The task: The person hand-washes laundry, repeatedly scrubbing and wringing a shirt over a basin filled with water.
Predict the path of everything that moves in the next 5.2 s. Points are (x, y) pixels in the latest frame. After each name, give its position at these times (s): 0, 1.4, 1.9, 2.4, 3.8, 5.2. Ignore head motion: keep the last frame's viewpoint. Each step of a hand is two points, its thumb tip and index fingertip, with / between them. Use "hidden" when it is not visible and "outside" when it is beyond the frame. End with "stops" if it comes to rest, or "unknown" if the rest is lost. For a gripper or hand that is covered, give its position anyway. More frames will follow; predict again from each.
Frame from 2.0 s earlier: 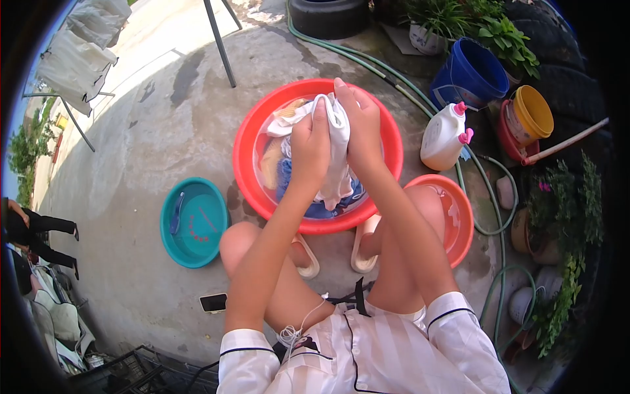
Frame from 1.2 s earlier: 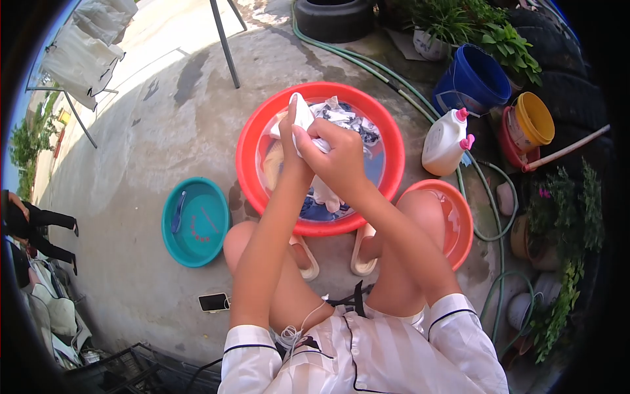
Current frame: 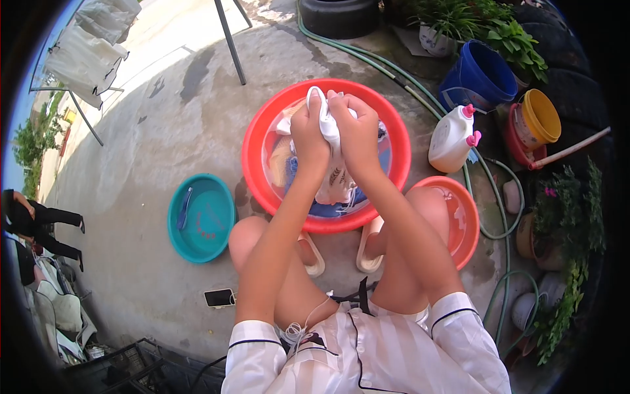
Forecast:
white shirt with dark print: (333, 143) (350, 144) (349, 142) (324, 144) (342, 145) (349, 148)
left hand: (315, 94)/(333, 110) (336, 102)/(346, 124) (336, 99)/(345, 121) (308, 86)/(320, 112) (328, 96)/(339, 119) (334, 101)/(341, 126)
right hand: (335, 96)/(329, 114) (348, 86)/(343, 99) (348, 91)/(342, 103) (327, 109)/(323, 125) (342, 93)/(336, 109) (349, 94)/(341, 111)

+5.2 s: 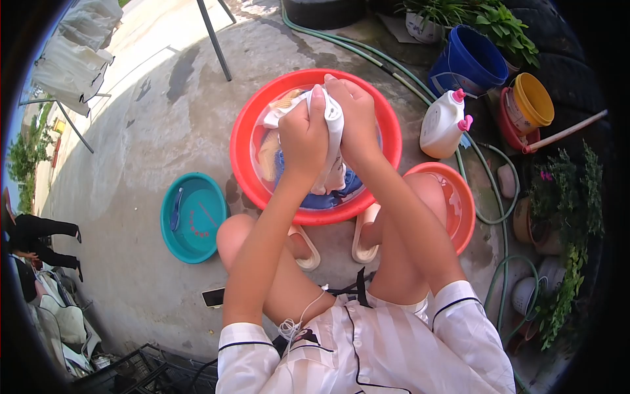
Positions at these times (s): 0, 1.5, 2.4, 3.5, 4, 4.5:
white shirt with dark print: (334, 136) (335, 134) (311, 135) (344, 137) (345, 137) (319, 139)
left hand: (314, 87)/(324, 114) (313, 88)/(327, 107) (288, 76)/(300, 104) (330, 100)/(331, 120) (334, 95)/(334, 118) (299, 82)/(315, 105)
right hand: (330, 80)/(323, 98) (330, 79)/(323, 95) (309, 99)/(305, 115) (332, 84)/(327, 97) (340, 78)/(333, 90) (319, 84)/(312, 103)

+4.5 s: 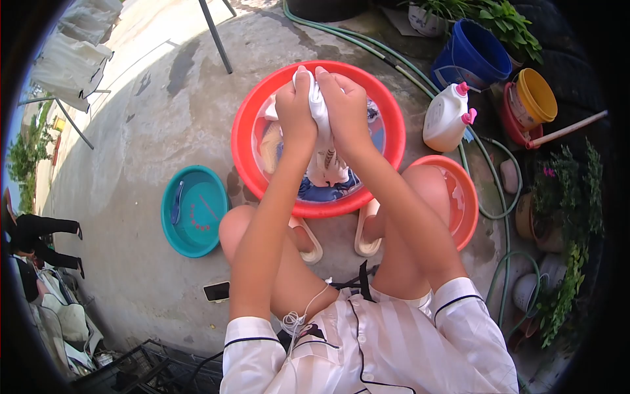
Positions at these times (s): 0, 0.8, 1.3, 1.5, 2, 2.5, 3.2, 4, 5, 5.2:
white shirt with dark print: (323, 128) (352, 119) (354, 118) (331, 128) (349, 120) (353, 117) (326, 124) (331, 123) (309, 125) (351, 121)
left hand: (303, 70)/(319, 93) (336, 85)/(341, 110) (334, 85)/(339, 107) (311, 75)/(320, 98) (331, 81)/(335, 103) (335, 83)/(341, 105) (304, 69)/(317, 95) (314, 74)/(325, 97) (293, 70)/(308, 88) (331, 86)/(341, 107)
right hand: (324, 72)/(316, 91) (345, 60)/(340, 80) (343, 65)/(337, 81) (330, 74)/(322, 91) (342, 62)/(337, 78) (347, 60)/(340, 78) (325, 73)/(317, 90) (330, 74)/(320, 87) (315, 86)/(307, 103) (341, 71)/(331, 83)

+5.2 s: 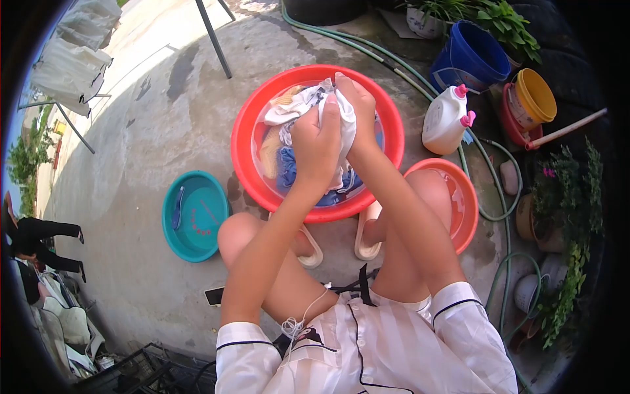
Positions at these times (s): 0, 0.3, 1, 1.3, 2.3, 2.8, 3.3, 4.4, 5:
white shirt with dark print: (346, 130) (303, 136) (304, 133) (343, 131) (321, 135) (306, 135) (311, 136) (324, 140) (335, 138)
left hand: (326, 95)/(336, 116) (283, 79)/(297, 98) (291, 78)/(303, 98) (324, 92)/(334, 114) (301, 81)/(316, 97) (287, 75)/(300, 98) (290, 85)/(308, 98) (302, 92)/(321, 102) (317, 96)/(332, 108)
right hand: (336, 79)/(326, 91) (306, 104)/(299, 124) (309, 95)/(302, 112) (338, 78)/(329, 93) (320, 84)/(314, 101) (308, 94)/(299, 110) (311, 90)/(307, 111) (322, 84)/(317, 105) (331, 80)/(325, 96)

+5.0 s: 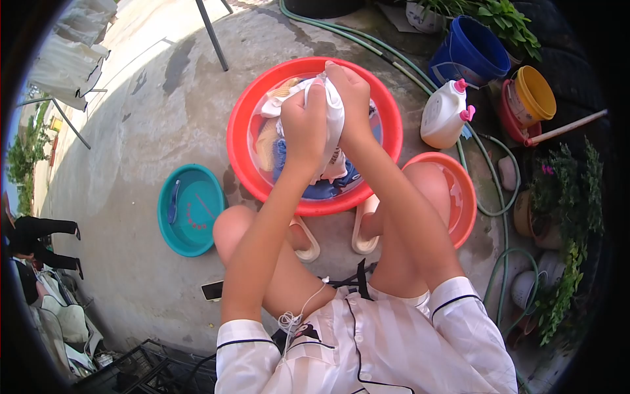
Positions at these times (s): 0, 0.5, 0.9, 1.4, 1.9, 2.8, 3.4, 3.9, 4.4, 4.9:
white shirt with dark print: (334, 125) (326, 122) (296, 123) (312, 122) (336, 120) (300, 123) (298, 125) (308, 122) (335, 123) (342, 121)
left hand: (316, 82)/(331, 95) (308, 77)/(324, 89) (282, 68)/(296, 83) (292, 67)/(305, 88) (316, 75)/(329, 94) (283, 65)/(295, 84) (283, 66)/(293, 87) (290, 64)/(299, 86) (316, 77)/(326, 99) (324, 77)/(333, 99)
right hand: (330, 66)/(324, 83) (324, 67)/(318, 86) (303, 82)/(301, 104) (313, 75)/(308, 94) (330, 65)/(322, 80) (304, 83)/(297, 101) (301, 86)/(290, 97) (308, 80)/(299, 94) (328, 69)/(319, 83) (333, 69)/(324, 80)

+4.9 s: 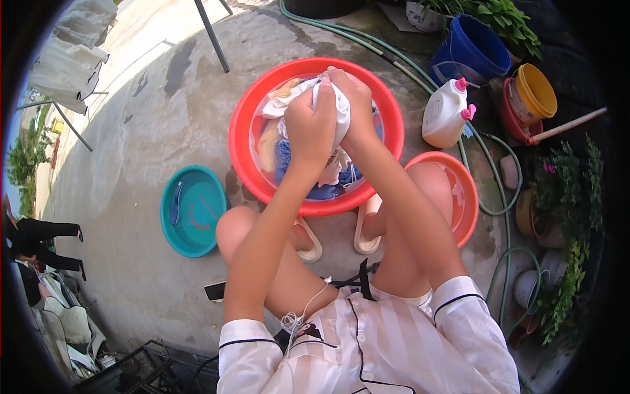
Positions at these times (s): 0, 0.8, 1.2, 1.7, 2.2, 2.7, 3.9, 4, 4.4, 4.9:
white shirt with dark print: (342, 123) (313, 126) (333, 123) (318, 125) (304, 125) (305, 125) (299, 125) (307, 125) (329, 123) (340, 121)
left hand: (323, 80)/(333, 101) (292, 72)/(303, 95) (314, 77)/(325, 97) (297, 70)/(309, 94) (286, 67)/(298, 90) (282, 69)/(296, 88) (280, 68)/(292, 88) (287, 70)/(300, 90) (305, 78)/(320, 100) (318, 80)/(332, 102)
right hand: (332, 71)/(323, 83) (312, 83)/(305, 101) (326, 70)/(322, 87) (315, 77)/(308, 94) (305, 86)/(296, 103) (306, 83)/(298, 99) (306, 86)/(299, 104) (309, 83)/(301, 100) (323, 71)/(315, 88) (331, 67)/(323, 80)

